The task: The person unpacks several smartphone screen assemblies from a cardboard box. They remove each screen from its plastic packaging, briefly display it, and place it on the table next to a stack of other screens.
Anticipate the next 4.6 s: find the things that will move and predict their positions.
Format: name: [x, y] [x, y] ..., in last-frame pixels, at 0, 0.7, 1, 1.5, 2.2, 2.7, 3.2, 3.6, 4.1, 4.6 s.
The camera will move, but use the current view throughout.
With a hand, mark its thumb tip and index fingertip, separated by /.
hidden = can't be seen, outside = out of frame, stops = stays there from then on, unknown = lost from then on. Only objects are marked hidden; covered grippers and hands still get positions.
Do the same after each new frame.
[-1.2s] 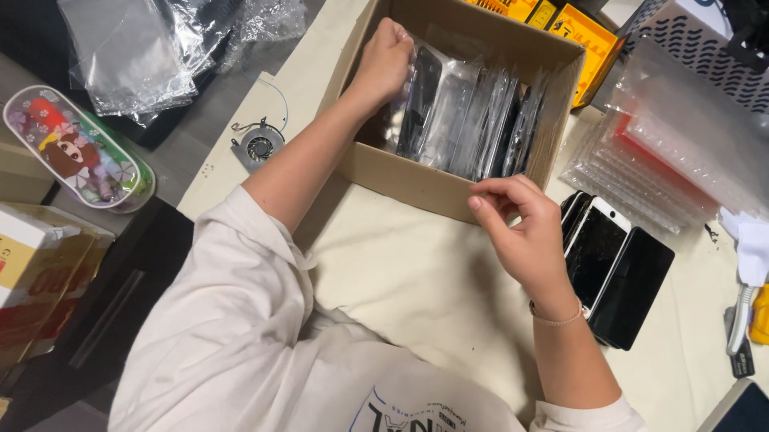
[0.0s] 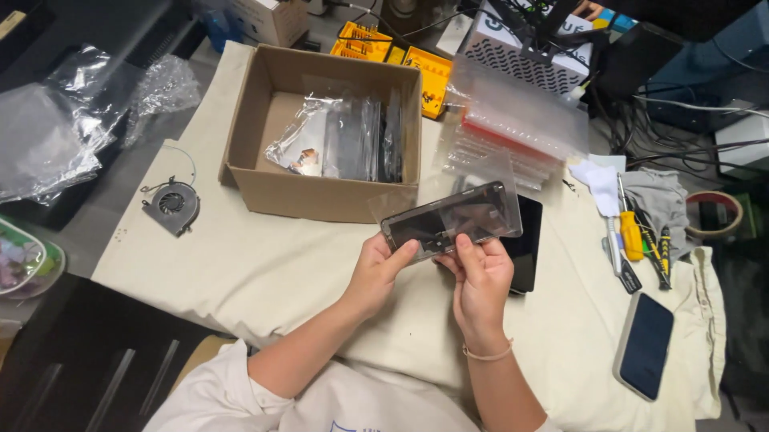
black phone screen assembly: [447, 221] [440, 268] [428, 272] [424, 278] [418, 284] [428, 294] [431, 304] [435, 304] [434, 304] [429, 298]
clear plastic sleeve: [454, 211] [452, 256] [453, 269] [469, 276] [460, 282] [464, 293] [455, 300] [456, 298] [450, 298] [444, 293]
left hand: [416, 242]/[425, 229] [408, 274]/[418, 267] [396, 274]/[407, 268] [392, 278]/[403, 272] [387, 281]/[398, 274] [395, 289]/[407, 282] [397, 298]/[409, 291] [402, 299]/[413, 292] [402, 298]/[415, 290] [397, 246]/[457, 265]
right hand: [464, 238]/[467, 233] [513, 268]/[550, 256] [589, 299]/[558, 267] [557, 292]/[563, 288] [581, 319]/[585, 307] [539, 332]/[521, 318] [503, 332]/[491, 313] [488, 332]/[494, 309] [481, 332]/[480, 321] [481, 326]/[481, 318]

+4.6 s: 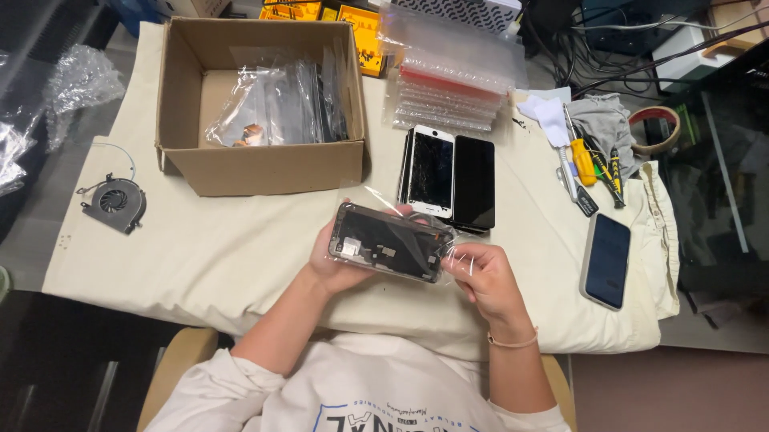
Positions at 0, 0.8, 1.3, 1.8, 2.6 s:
black phone screen assembly: [390, 242] [403, 252] [392, 251] [397, 255] [389, 246]
clear plastic sleeve: [404, 235] [393, 243] [384, 241] [388, 248] [379, 239]
left hand: [347, 194]/[409, 203] [308, 207]/[393, 213] [353, 213]/[415, 227] [343, 208]/[415, 226] [326, 200]/[400, 219]
right hand: [447, 262]/[445, 255] [458, 269]/[458, 261] [446, 270]/[445, 263] [452, 270]/[453, 262] [440, 256]/[450, 240]

